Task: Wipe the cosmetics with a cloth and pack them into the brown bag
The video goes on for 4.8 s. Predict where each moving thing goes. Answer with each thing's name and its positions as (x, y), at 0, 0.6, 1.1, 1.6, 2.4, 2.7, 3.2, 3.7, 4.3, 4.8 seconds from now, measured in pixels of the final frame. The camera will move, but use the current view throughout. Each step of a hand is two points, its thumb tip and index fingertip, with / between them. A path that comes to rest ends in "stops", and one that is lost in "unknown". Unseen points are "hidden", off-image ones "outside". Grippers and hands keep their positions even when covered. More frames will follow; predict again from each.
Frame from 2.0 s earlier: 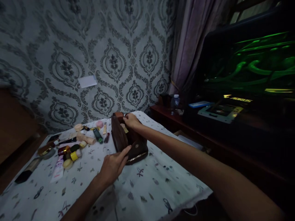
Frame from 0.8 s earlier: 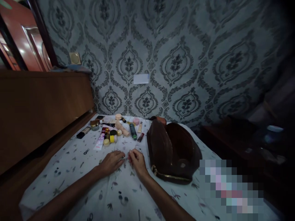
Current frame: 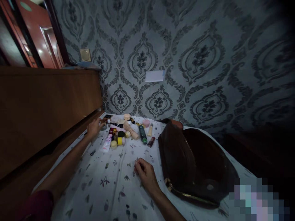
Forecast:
round glass jar with amber and gold lid: (102, 123) (100, 123) (126, 164) (128, 169) (134, 170) (133, 170) (134, 172) (135, 170) (132, 173) (131, 169)
small white wiping cloth: hidden hidden (121, 179) (126, 174) (133, 165) (130, 164) (131, 169) (131, 171) (131, 174) (128, 171)
left hand: (105, 123)/(101, 121) (106, 122)/(102, 122) (131, 171)/(131, 156) unknown
right hand: (135, 161)/(137, 171) (136, 163)/(137, 170) (124, 181)/(131, 157) (126, 183)/(132, 162) (128, 181)/(132, 163) (127, 181)/(133, 160) (128, 184)/(132, 165) (130, 180)/(134, 169) (127, 183)/(133, 168) (127, 184)/(132, 163)

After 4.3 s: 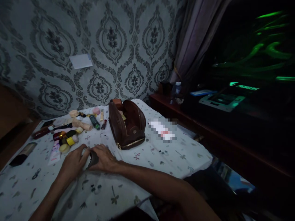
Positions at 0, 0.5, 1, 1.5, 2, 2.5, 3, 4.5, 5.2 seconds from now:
round glass jar with amber and gold lid: (92, 158) (91, 156) (92, 155) (93, 154) (90, 155) (90, 160) (88, 152) (91, 152) (88, 164)
small white wiping cloth: (86, 160) (83, 161) (84, 158) (84, 157) (81, 159) (84, 172) (81, 156) (79, 154) (78, 157)
left hand: (89, 148)/(89, 152) (86, 151)/(87, 144) (92, 158)/(88, 146) (87, 156)/(89, 149) (87, 155)/(88, 147) (82, 151)/(92, 153) (90, 164)/(84, 142) (87, 156)/(86, 144) (83, 149)/(86, 149)
right hand: (87, 169)/(89, 155) (87, 170)/(88, 151) (88, 167)/(89, 152) (87, 165)/(88, 149) (86, 166)/(86, 150) (89, 172)/(83, 157) (88, 155)/(91, 147) (88, 164)/(90, 148) (85, 179)/(84, 158)

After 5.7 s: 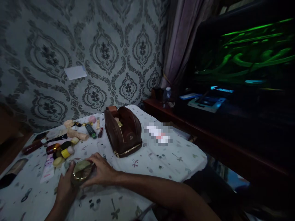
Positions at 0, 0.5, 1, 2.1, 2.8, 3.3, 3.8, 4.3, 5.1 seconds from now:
round glass jar with amber and gold lid: (83, 171) (88, 169) (89, 178) (88, 172) (88, 171) (87, 171) (86, 172) (86, 172) (87, 166)
small white wiping cloth: (68, 167) (74, 177) (79, 182) (77, 176) (77, 174) (78, 175) (76, 175) (76, 176) (76, 173)
left hand: (83, 174)/(78, 165) (80, 171)/(85, 160) (84, 180)/(87, 169) (86, 174)/(88, 162) (85, 172)/(86, 165) (87, 172)/(86, 164) (86, 171)/(86, 166) (86, 171)/(86, 166) (86, 174)/(86, 157)
right hand: (79, 195)/(83, 164) (81, 187)/(83, 168) (83, 198)/(80, 178) (83, 188)/(89, 167) (85, 185)/(89, 167) (83, 187)/(86, 164) (83, 194)/(84, 156) (83, 195)/(85, 150) (88, 178)/(87, 153)

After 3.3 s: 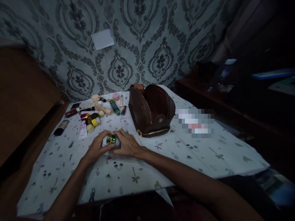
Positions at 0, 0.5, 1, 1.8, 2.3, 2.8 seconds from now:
left hand: (114, 142)/(113, 135) (113, 141)/(112, 137) (113, 141)/(112, 137) (113, 143)/(112, 129) stops
right hand: (110, 152)/(112, 135) (110, 157)/(111, 129) (110, 158)/(112, 123) (114, 147)/(113, 126) stops

